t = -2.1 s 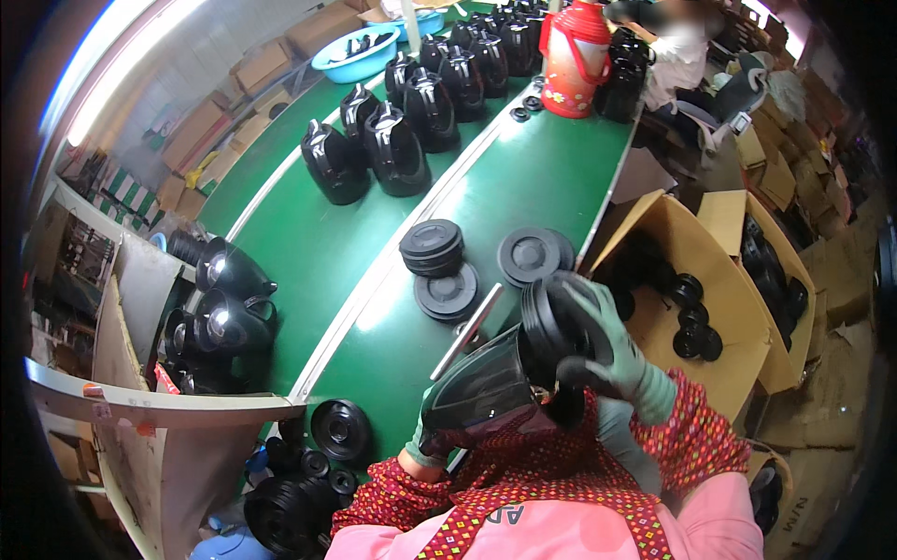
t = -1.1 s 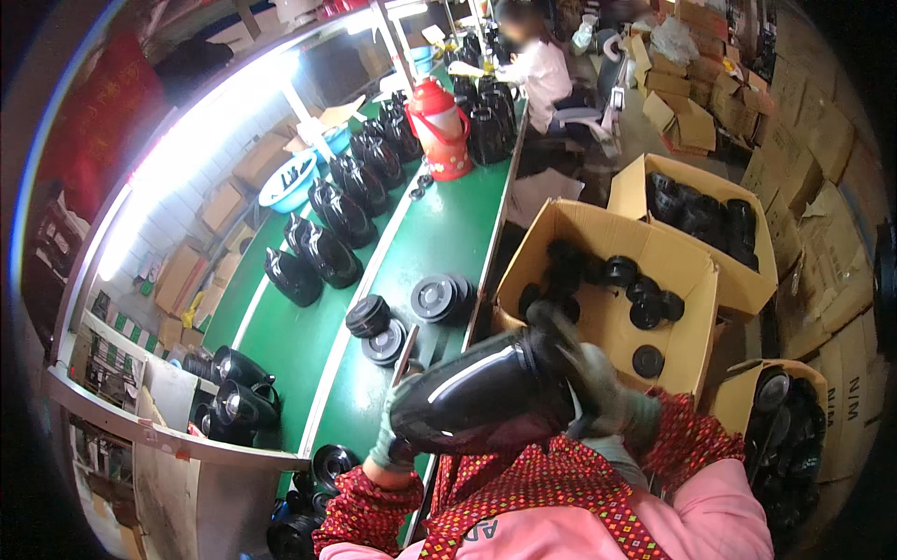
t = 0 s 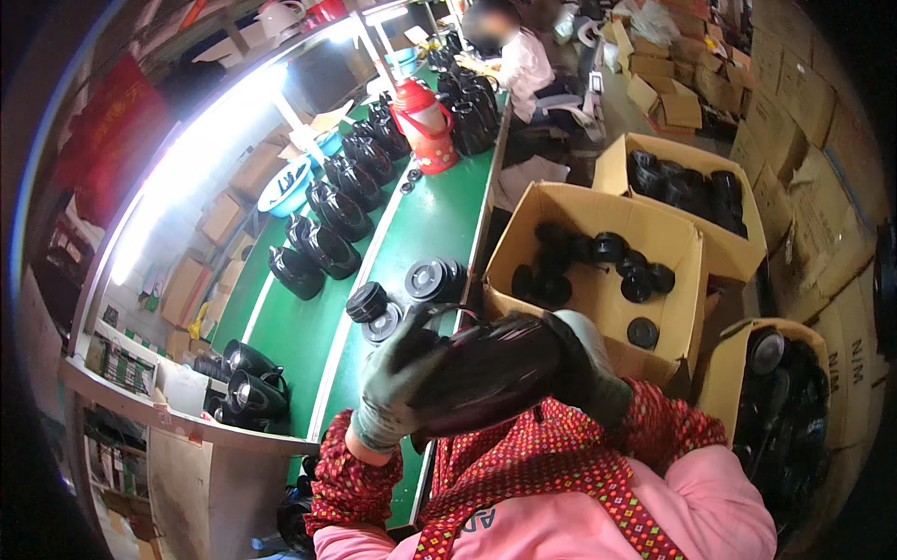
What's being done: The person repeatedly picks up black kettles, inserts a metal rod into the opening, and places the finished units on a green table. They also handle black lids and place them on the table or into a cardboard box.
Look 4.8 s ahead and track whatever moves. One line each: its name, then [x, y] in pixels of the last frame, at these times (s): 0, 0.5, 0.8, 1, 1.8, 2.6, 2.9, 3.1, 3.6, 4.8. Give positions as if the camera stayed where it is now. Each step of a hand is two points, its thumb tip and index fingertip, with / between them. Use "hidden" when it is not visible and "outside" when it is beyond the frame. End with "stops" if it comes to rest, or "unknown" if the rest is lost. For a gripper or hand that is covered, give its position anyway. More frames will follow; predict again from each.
metal T-handle wrench: [390, 347] [390, 347] [390, 347] [390, 347] [430, 318] [507, 295] [504, 303] [505, 302] [509, 312] [402, 372]
glossy black kettle: [484, 375] [469, 386] [481, 357] [521, 348] [510, 357] [510, 357] [510, 357] [510, 357] [510, 357] [505, 326]
round black threaded lid: [558, 357] [522, 361] [550, 326] [556, 293] [500, 324] [494, 326] [492, 327] [515, 335] [507, 345] [507, 281]
left hand: [432, 372]/[429, 346] [464, 373]/[480, 361] [422, 364]/[449, 355] [490, 402]/[490, 375] [414, 350]/[408, 328] [569, 310]/[568, 277] [561, 327]/[569, 307] [449, 299]/[480, 304] [485, 322]/[494, 304] [407, 393]/[378, 364]
right hand: [542, 320]/[517, 318] [539, 437]/[495, 354] [546, 329]/[530, 294] [558, 287]/[532, 280] [488, 309]/[466, 285] [503, 287]/[498, 300] [504, 304]/[496, 301] [525, 333]/[518, 309] [510, 322]/[515, 297] [534, 288]/[529, 271]

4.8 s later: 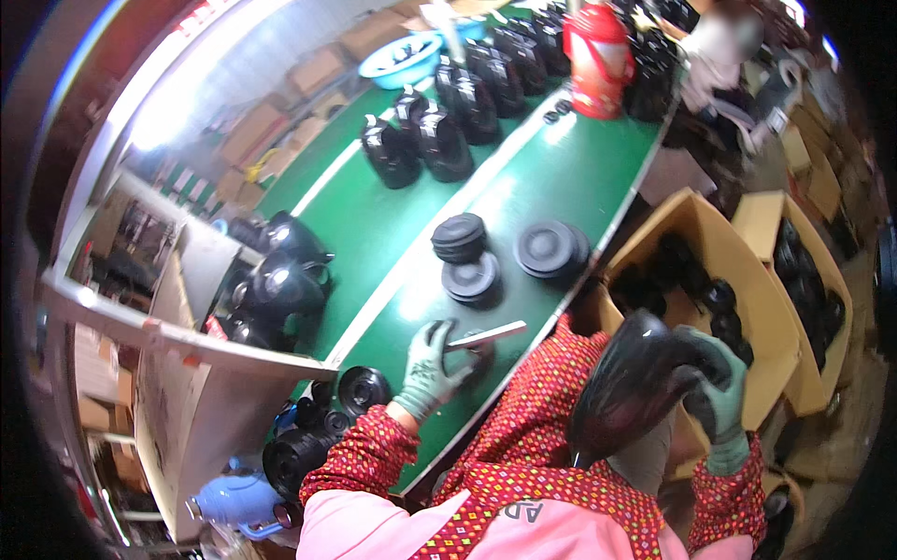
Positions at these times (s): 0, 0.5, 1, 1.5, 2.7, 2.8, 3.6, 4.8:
glossy black kettle: [628, 389] [450, 237] [412, 179] stops
glossy black kettle: [292, 241] [292, 241] [292, 241] [293, 233] [493, 383] [490, 381] [497, 374] [562, 414]
round black threaded lid: [542, 248] [542, 248] [542, 248] [542, 248] [542, 248] [542, 248] [565, 346] [644, 420]
left hand: [472, 368]/[454, 323] [416, 283]/[424, 273] [395, 206]/[367, 206] [322, 222]/[295, 222] [484, 378]/[501, 346] [487, 384]/[499, 349] [519, 389]/[532, 353] [498, 373]/[510, 320]
right hand: [682, 369]/[683, 336] [556, 312]/[540, 307] [548, 336]/[535, 337] [544, 336]/[531, 337] [543, 333]/[536, 310] [534, 320]/[534, 287] [546, 390]/[556, 301] [676, 406]/[629, 349]

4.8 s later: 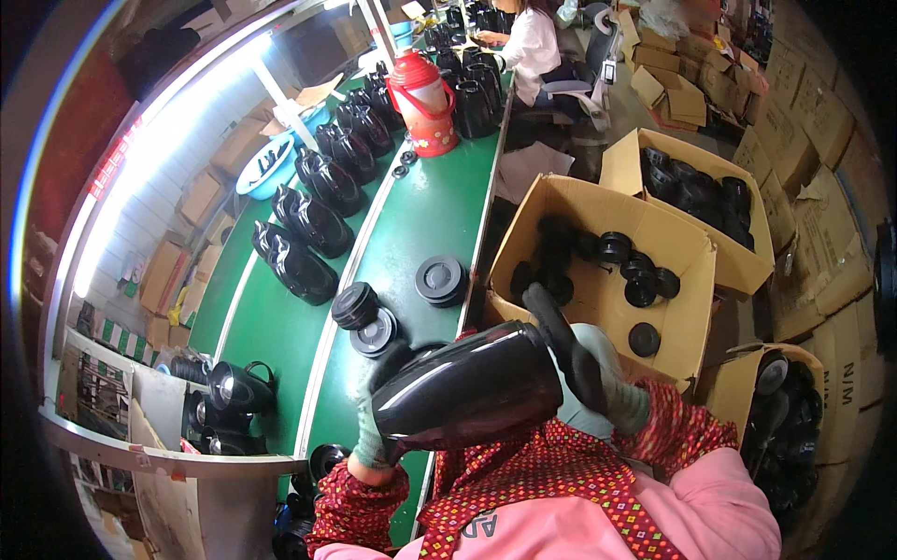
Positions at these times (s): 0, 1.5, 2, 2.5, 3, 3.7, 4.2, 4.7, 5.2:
metal T-handle wrench: [394, 382] [394, 382] [403, 381] [469, 311] [535, 298] [531, 305] [525, 316] [537, 317] [408, 376]
glossy black kettle: [469, 388] [527, 365] [533, 402] [532, 360] [532, 360] [532, 360] [532, 360] [532, 360] [528, 368]
round black threaded lid: [549, 364] [585, 315] [529, 349] [526, 329] [522, 339] [539, 341] [523, 356] [538, 351] [534, 345]
left hand: [408, 381]/[408, 342] [483, 406]/[475, 373] [386, 409]/[374, 372] [449, 366]/[450, 315] [605, 344]/[610, 308] [510, 309]/[520, 289] [505, 334]/[516, 315] [518, 316]/[524, 306] [402, 396]/[390, 383]
right hand: [565, 337]/[509, 318] [574, 305]/[546, 292] [508, 346]/[496, 353] [500, 315]/[473, 289] [541, 298]/[521, 311] [546, 357]/[534, 326] [539, 341]/[532, 302] [561, 333]/[547, 290] [568, 386]/[546, 328]

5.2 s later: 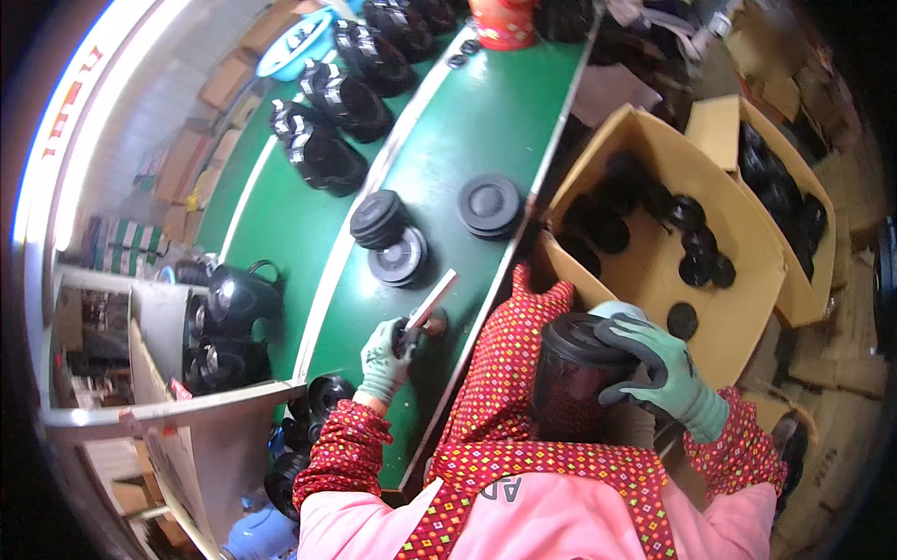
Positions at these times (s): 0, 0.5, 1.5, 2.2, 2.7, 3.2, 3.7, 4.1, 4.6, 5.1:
metal T-handle wrench: [426, 311] [407, 331] stops
glossy black kettle: [577, 389] [445, 317] [289, 165] stops
glossy black kettle: [244, 297] [244, 297] [244, 297] [293, 284] [470, 377] [439, 360] [452, 348] [474, 381] [512, 400] [539, 407]
round black threaded lid: [489, 203] [489, 203] [489, 203] [489, 203] [489, 203] [490, 200] [489, 287] [562, 375] [619, 400] [627, 373]
left hand: [416, 336]/[404, 319] [419, 408]/[414, 357] [289, 219]/[245, 222] [331, 327]/[308, 316] [427, 389]/[436, 340] [443, 363]/[459, 326] [472, 337]/[480, 299] [472, 363]/[467, 314] [448, 358]/[446, 308] [485, 392]/[458, 316]
right hand: [608, 401]/[608, 327] [540, 235]/[507, 243] [481, 328]/[470, 313] [364, 297]/[376, 231] [546, 348]/[506, 306] [467, 238]/[474, 179] [501, 329]/[489, 235] [558, 422]/[556, 306] [628, 410]/[600, 314] [597, 349]/[592, 298]

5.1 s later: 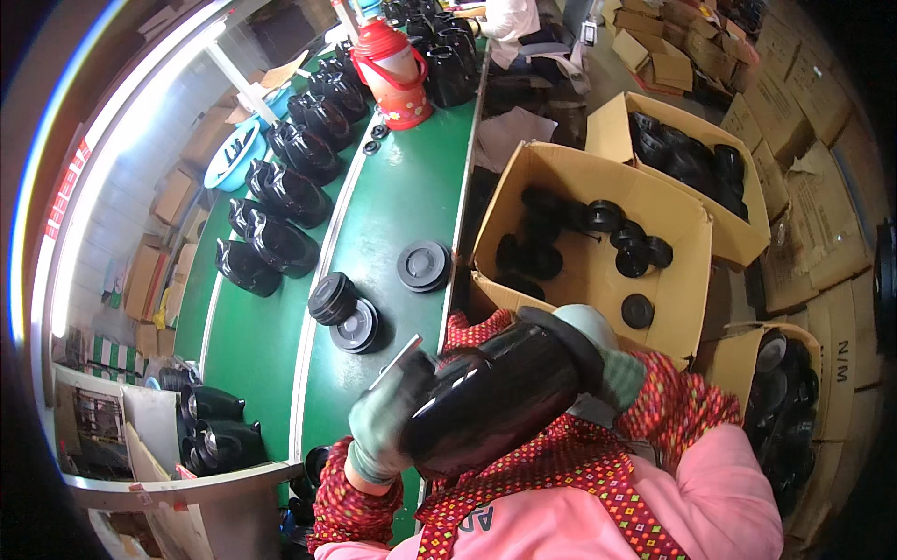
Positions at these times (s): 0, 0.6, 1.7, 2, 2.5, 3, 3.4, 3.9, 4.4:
metal T-handle wrench: [401, 358] [401, 358] [389, 372] [404, 347] [432, 340] [468, 330] [504, 320] [510, 320] [525, 303]
glossy black kettle: [491, 399] [471, 389] [531, 403] [529, 374] stops
round black threaded lid: [563, 350] [558, 356] [524, 349] [513, 357] [506, 352] [499, 347] [541, 352] [516, 362] [549, 341]
left hand: [441, 401]/[396, 340] [431, 388]/[418, 345] [375, 404]/[360, 368] [389, 396]/[382, 360] [517, 359]/[534, 296] [571, 358]/[581, 288] [505, 342]/[513, 284] [483, 326]/[498, 301] [523, 349]/[527, 311]
right hand: [530, 341]/[515, 305] [551, 379]/[515, 310] [487, 340]/[488, 340] [486, 327]/[456, 305] [498, 313]/[490, 313] [516, 301]/[510, 316] [517, 336]/[511, 317] [530, 340]/[515, 295] [532, 277]/[515, 280]

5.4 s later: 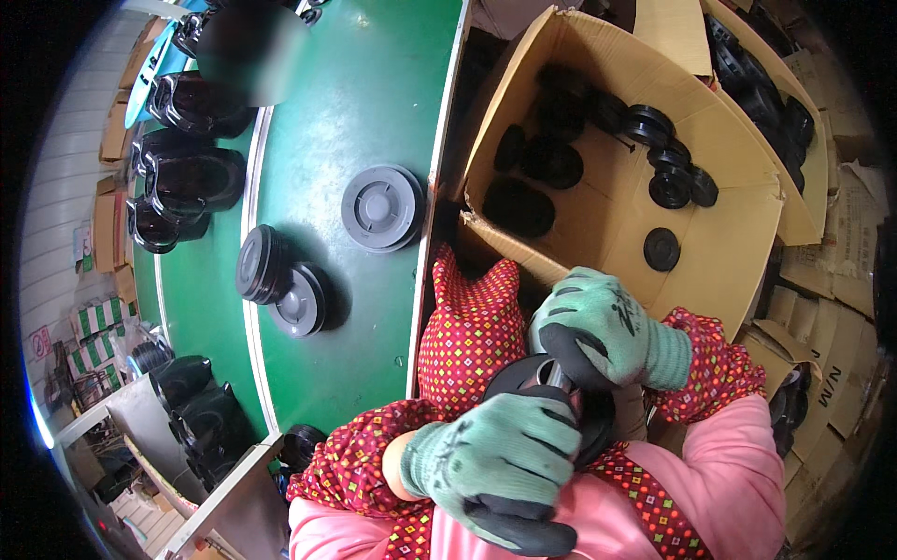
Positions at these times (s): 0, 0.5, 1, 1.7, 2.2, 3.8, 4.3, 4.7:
metal T-handle wrench: [555, 378] [427, 286] [357, 325] stops
glossy black kettle: [541, 477] [541, 477] [525, 435] [173, 288] [189, 252] stops
glossy black kettle: [182, 381] [182, 381] [182, 381] [182, 381] [167, 382] [384, 400] [379, 386] [390, 441]
round black threaded lid: [558, 402] [545, 407] [545, 349] hidden hidden hidden hidden hidden
round black threaded lid: [381, 209] [381, 209] [381, 209] [381, 209] [381, 209] [381, 209] [391, 251] [449, 452]
left hand: [554, 538]/[540, 506] [381, 352]/[383, 323] [358, 372]/[326, 352] [185, 313]/[196, 303] [174, 325]/[160, 360] [381, 405]/[374, 356] [385, 412]/[380, 365] [410, 426]/[398, 374]
right hand: [553, 358]/[546, 336] [507, 336]/[471, 274] [586, 395]/[569, 319] [383, 366]/[379, 347] [390, 366]/[384, 354] [397, 345]/[384, 311] [384, 292]/[362, 202] [451, 504]/[403, 391]

